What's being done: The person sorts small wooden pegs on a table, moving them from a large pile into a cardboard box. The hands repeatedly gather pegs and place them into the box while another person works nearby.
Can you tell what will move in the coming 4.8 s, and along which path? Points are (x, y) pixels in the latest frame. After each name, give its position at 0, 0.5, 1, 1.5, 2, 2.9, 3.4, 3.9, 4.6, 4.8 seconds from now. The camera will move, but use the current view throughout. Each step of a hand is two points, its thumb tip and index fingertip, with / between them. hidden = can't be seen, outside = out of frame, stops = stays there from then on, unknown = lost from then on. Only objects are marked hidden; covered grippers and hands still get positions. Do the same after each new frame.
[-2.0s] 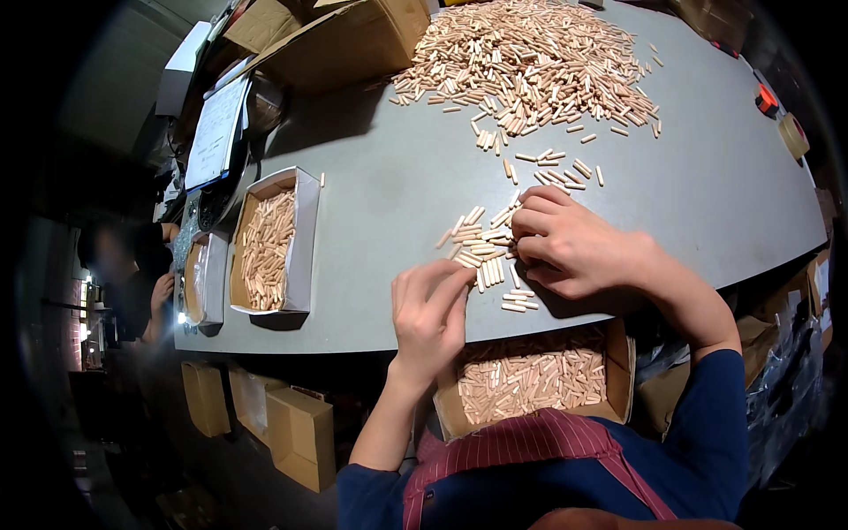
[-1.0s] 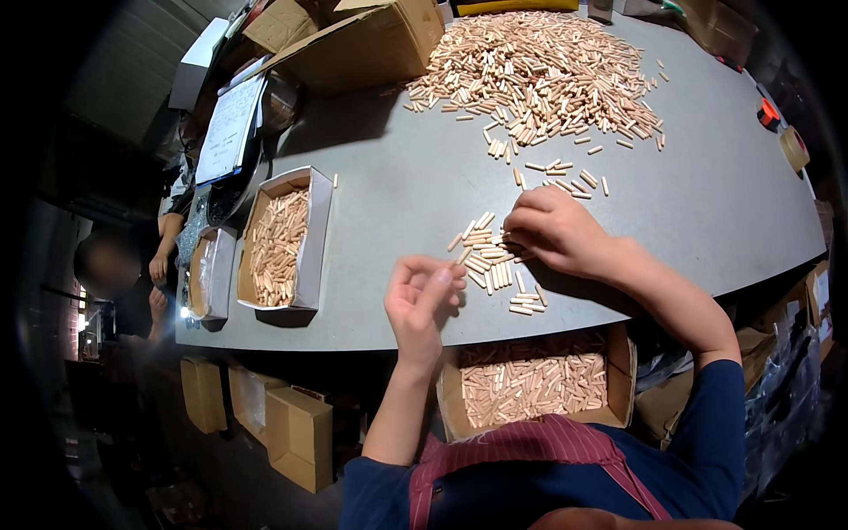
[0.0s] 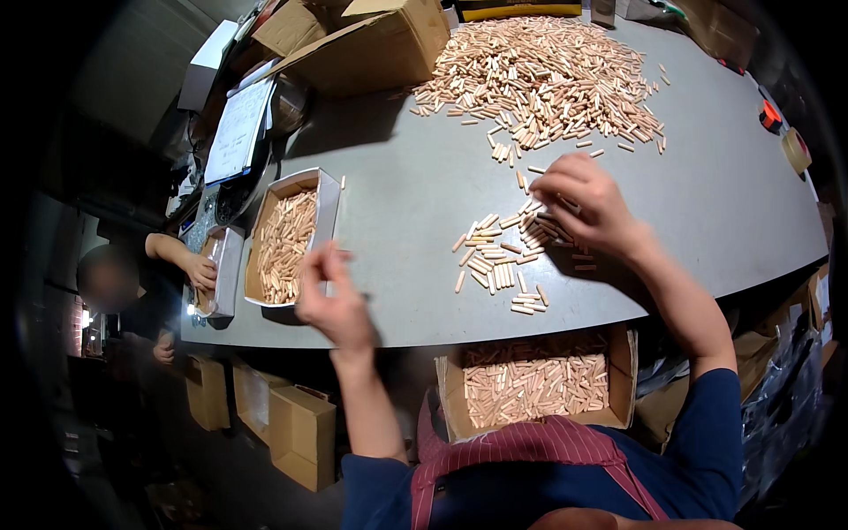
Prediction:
small bunch of wooden pegs: (501, 252) (501, 252) (501, 252) (501, 252) (501, 252) (510, 282) (499, 288) (501, 289) (508, 288) (515, 283)
single wooden peg: hidden hidden (473, 269) (344, 223) hidden hidden hidden hidden hidden hidden
left hand: (335, 254)/(330, 242) (472, 270)/(477, 259) (464, 274)/(461, 264) (343, 230)/(339, 224) (443, 248)/(417, 206) (516, 330)/(512, 255) (428, 314)/(391, 258) (475, 356)/(445, 277) (497, 363)/(474, 285) (511, 373)/(508, 305)
right hand: (545, 201)/(541, 191) (558, 178)/(555, 169) (564, 176)/(560, 167) (570, 169)/(567, 162) (565, 160)/(554, 144) (564, 166)/(555, 146) (570, 168)/(558, 148) (572, 162)/(558, 147) (575, 161)/(557, 129) (575, 160)/(558, 136)

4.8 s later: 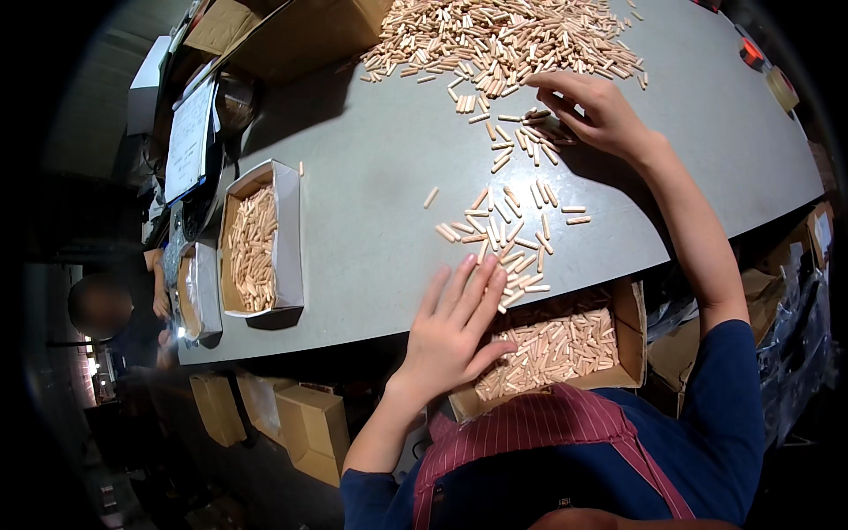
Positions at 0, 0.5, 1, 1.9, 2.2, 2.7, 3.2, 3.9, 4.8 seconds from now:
small bunch of wooden pegs: (504, 245) (504, 229) (506, 230) (539, 251) hidden hidden hidden hidden hidden
left hand: (513, 343)/(499, 271) (421, 231)/(399, 183) (494, 234)/(477, 167) (561, 280)/(591, 236) (539, 348)/(578, 319) (528, 141)/(529, 127) (505, 167)/(505, 161) (363, 228)/(338, 194) (386, 55)/(333, 62)
right hand: (553, 103)/(530, 79) (547, 98)/(526, 76) (548, 106)/(524, 75) (543, 101)/(532, 79) (554, 79)/(540, 63) (571, 67)/(560, 48) (566, 73)/(551, 55) (570, 77)/(552, 54) (512, 152)/(516, 79)

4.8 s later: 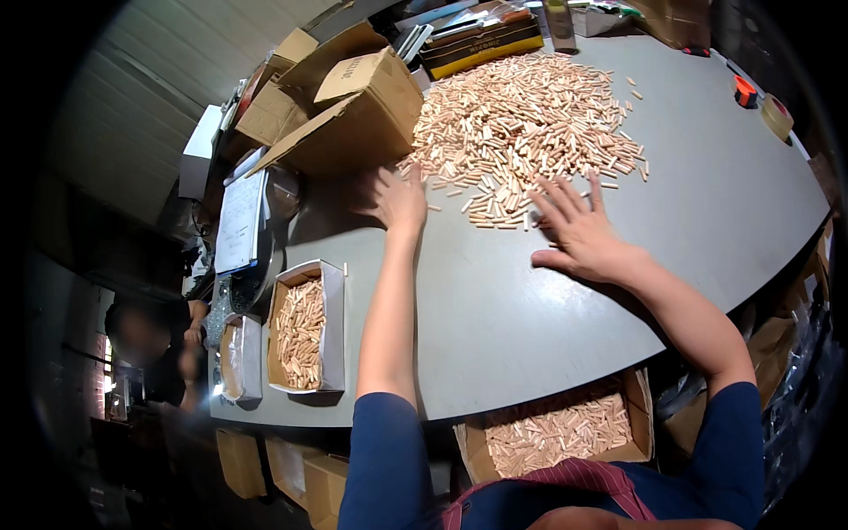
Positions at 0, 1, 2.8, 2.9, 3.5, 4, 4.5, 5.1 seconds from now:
large bunch of wooden pegs: (519, 196) (519, 196) (526, 234) (526, 236) (514, 236) (520, 234) (534, 269) (496, 313)
left hand: (422, 163)/(376, 165) (358, 266)/(356, 254) (508, 218)/(510, 190) (503, 219)/(506, 190) (414, 163)/(390, 162) (479, 193)/(483, 176) (519, 266)/(520, 233) (442, 369)/(417, 327)
right hand: (532, 260)/(534, 190) (543, 231)/(545, 184) (536, 247)/(535, 193) (535, 250)/(534, 195) (526, 258)/(519, 197) (555, 191)/(551, 180) (531, 274)/(512, 231) (529, 377)/(488, 318)

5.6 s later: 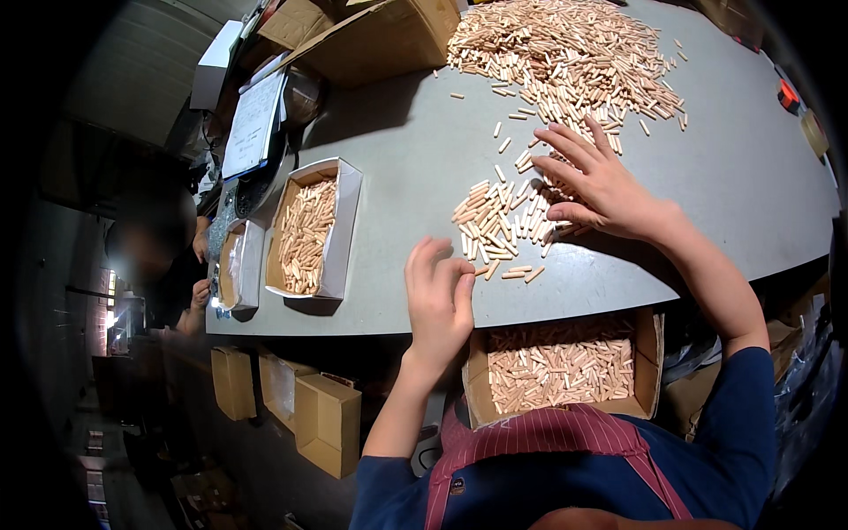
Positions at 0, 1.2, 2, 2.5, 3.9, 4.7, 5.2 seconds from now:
large bunch of wooden pegs: (519, 219) (529, 210) (544, 219) (544, 222) stops
left hand: (467, 276)/(464, 270) (443, 223)/(424, 182) (512, 271)/(512, 220) (489, 222)/(492, 215) (485, 208)/(483, 200) (353, 189)/(382, 180) (477, 205)/(503, 193)
right hand: (549, 216)/(537, 152) (571, 152)/(570, 92) (572, 157)/(574, 129) (577, 149)/(575, 131) (582, 150)/(574, 127) (590, 143)/(580, 108) (595, 138)/(586, 116)

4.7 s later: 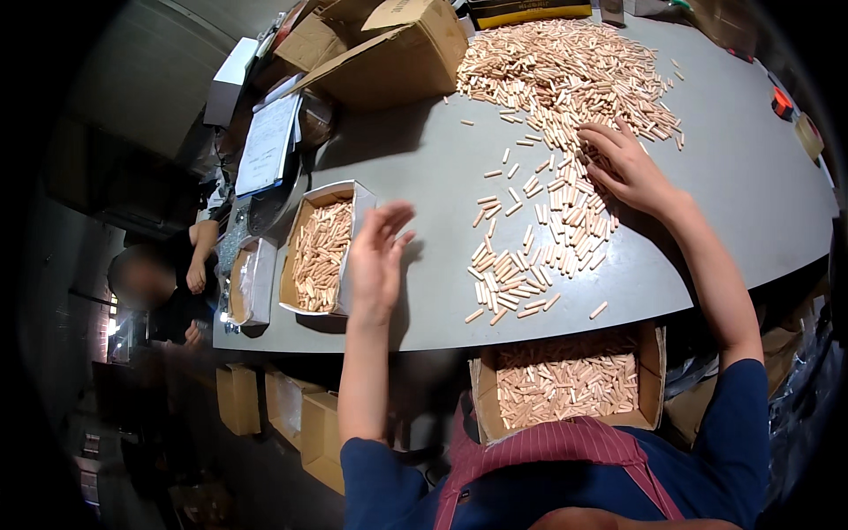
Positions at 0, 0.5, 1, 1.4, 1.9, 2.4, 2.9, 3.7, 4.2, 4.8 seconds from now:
large bunch of wooden pegs: (547, 248) (547, 249) (547, 250) (548, 253) (549, 254) (553, 247) (559, 245) (563, 245) (569, 236) (569, 223)
left hand: (367, 211)/(394, 203) (487, 229)/(510, 216) (445, 289)/(449, 257) (478, 343)/(482, 295) (470, 335)/(451, 292) (504, 364)/(511, 322) (511, 320)/(523, 276) (520, 324)/(537, 286) (570, 346)/(590, 305) (547, 286)/(553, 235)

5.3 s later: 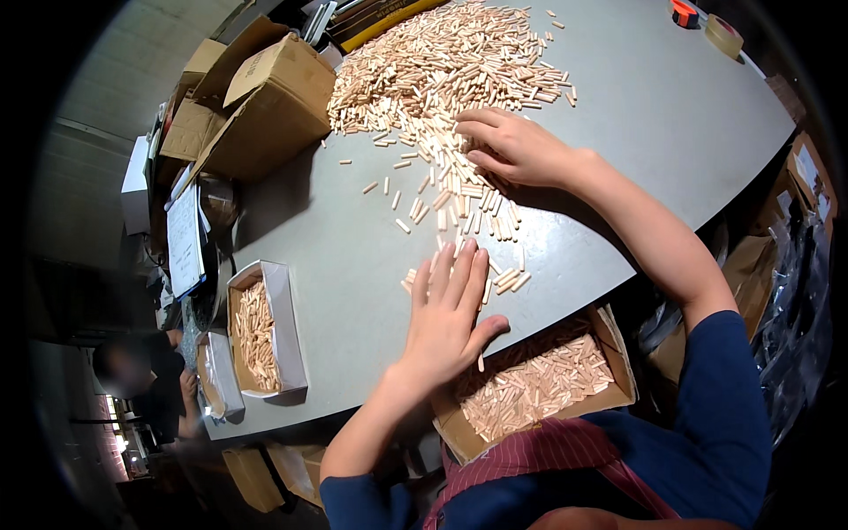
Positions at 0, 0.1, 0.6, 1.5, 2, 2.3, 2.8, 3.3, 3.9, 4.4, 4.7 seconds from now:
large bunch of wooden pegs: (470, 242) (471, 248) (467, 269) (470, 280) (467, 287) (467, 287) (467, 287) (483, 284) (489, 303) (491, 307) (502, 308)
single wooden peg: hidden hidden hidden hidden (438, 292) (347, 302) hidden hidden hidden hidden hidden
left hand: (502, 317)/(477, 252) (499, 329)/(473, 264) (398, 301)/(392, 262) (605, 312)/(557, 238) (443, 305)/(425, 288) (340, 302)/(333, 304) (419, 338)/(411, 292) (463, 357)/(470, 318) (446, 357)/(447, 289) (444, 297)/(475, 264) (513, 333)/(535, 299)
right hand: (473, 154)/(461, 130) (473, 153)/(460, 126) (474, 149)/(464, 122) (476, 143)/(466, 118) (482, 147)/(469, 127) (486, 142)/(471, 122) (481, 140)/(468, 118) (480, 147)/(470, 130) (476, 141)/(466, 122) stops

